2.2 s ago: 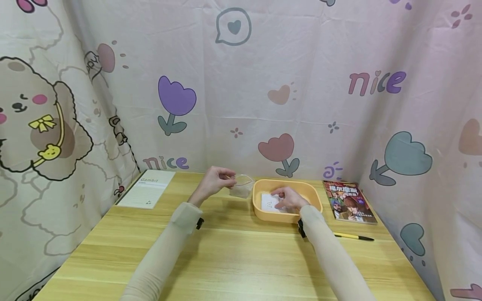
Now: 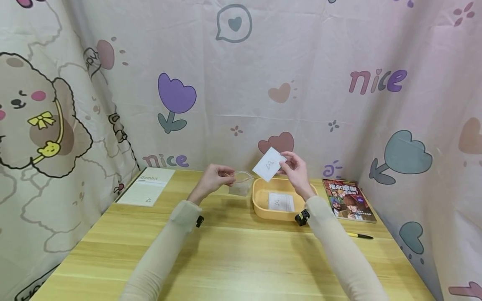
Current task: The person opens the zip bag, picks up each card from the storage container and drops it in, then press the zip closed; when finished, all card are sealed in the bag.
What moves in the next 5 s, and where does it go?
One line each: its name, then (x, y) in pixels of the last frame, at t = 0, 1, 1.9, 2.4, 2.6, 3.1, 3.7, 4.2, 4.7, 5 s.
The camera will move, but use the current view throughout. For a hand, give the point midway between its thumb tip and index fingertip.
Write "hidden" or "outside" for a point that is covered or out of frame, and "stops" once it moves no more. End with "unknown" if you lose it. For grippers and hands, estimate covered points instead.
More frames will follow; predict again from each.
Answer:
white printed card: (269, 164) (251, 160) (248, 164) (248, 165) (248, 165) (251, 161) (249, 164) (246, 170) (242, 179) (243, 178)
right hand: (276, 159) (257, 153) (254, 156) (253, 157) (253, 157) (258, 155) (255, 158) (250, 166) (246, 174) (247, 172)

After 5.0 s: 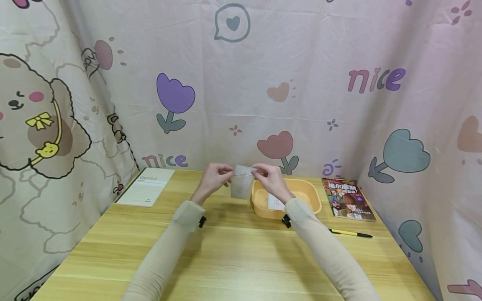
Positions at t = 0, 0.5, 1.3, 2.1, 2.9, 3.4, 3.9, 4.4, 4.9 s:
right hand: (246, 171) (246, 172) (256, 174) (268, 190) (275, 197) (276, 201) stops

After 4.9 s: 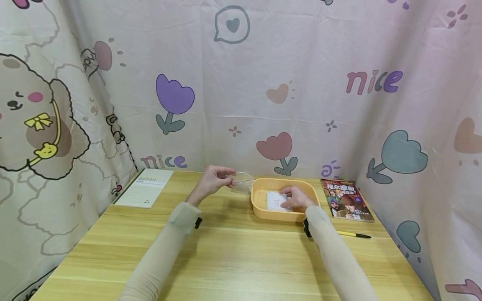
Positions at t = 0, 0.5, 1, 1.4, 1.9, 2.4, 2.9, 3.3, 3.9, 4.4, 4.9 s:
white printed card: (279, 201) (278, 201) (278, 200) (277, 199) (275, 193) (274, 185) (270, 174) (267, 165) (257, 160) (250, 160) (246, 167)
right hand: (277, 202) (277, 202) (277, 201) (277, 193) (277, 186) (277, 177) (275, 167) (273, 159) (264, 155) (257, 156) (252, 161)

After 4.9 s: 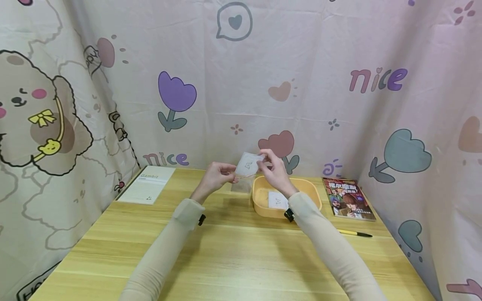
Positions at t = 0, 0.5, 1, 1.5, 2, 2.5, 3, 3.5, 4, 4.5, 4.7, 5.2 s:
white printed card: (248, 166) (247, 167) (245, 172) (243, 178) hidden hidden hidden hidden hidden hidden hidden hidden
right hand: (253, 159) (251, 159) (248, 166) (246, 172) (246, 173) (254, 173) (263, 179) (270, 188) (279, 195) (278, 200) stops

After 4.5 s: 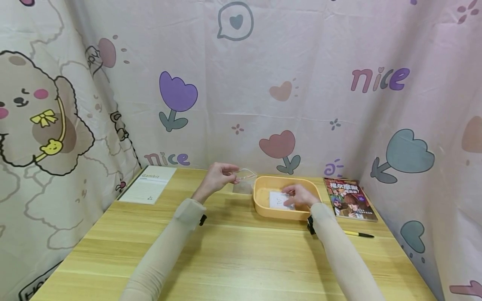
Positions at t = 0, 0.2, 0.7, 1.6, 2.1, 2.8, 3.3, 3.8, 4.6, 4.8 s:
white printed card: (280, 200) (280, 200) (280, 200) (280, 199) (279, 196) (275, 182) (270, 173) (264, 165) (253, 158) (253, 160)
right hand: (279, 200) (279, 201) (279, 201) (280, 200) (279, 190) (279, 176) (276, 166) (271, 159) (261, 153) (260, 155)

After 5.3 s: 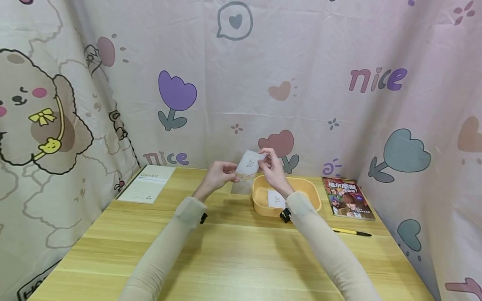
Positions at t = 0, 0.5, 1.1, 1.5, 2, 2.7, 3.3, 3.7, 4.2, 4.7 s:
white printed card: (249, 164) (246, 170) (244, 176) hidden hidden hidden hidden hidden hidden hidden
right hand: (255, 158) (249, 162) (247, 170) (247, 171) (256, 171) (267, 180) (276, 192) (276, 197) stops

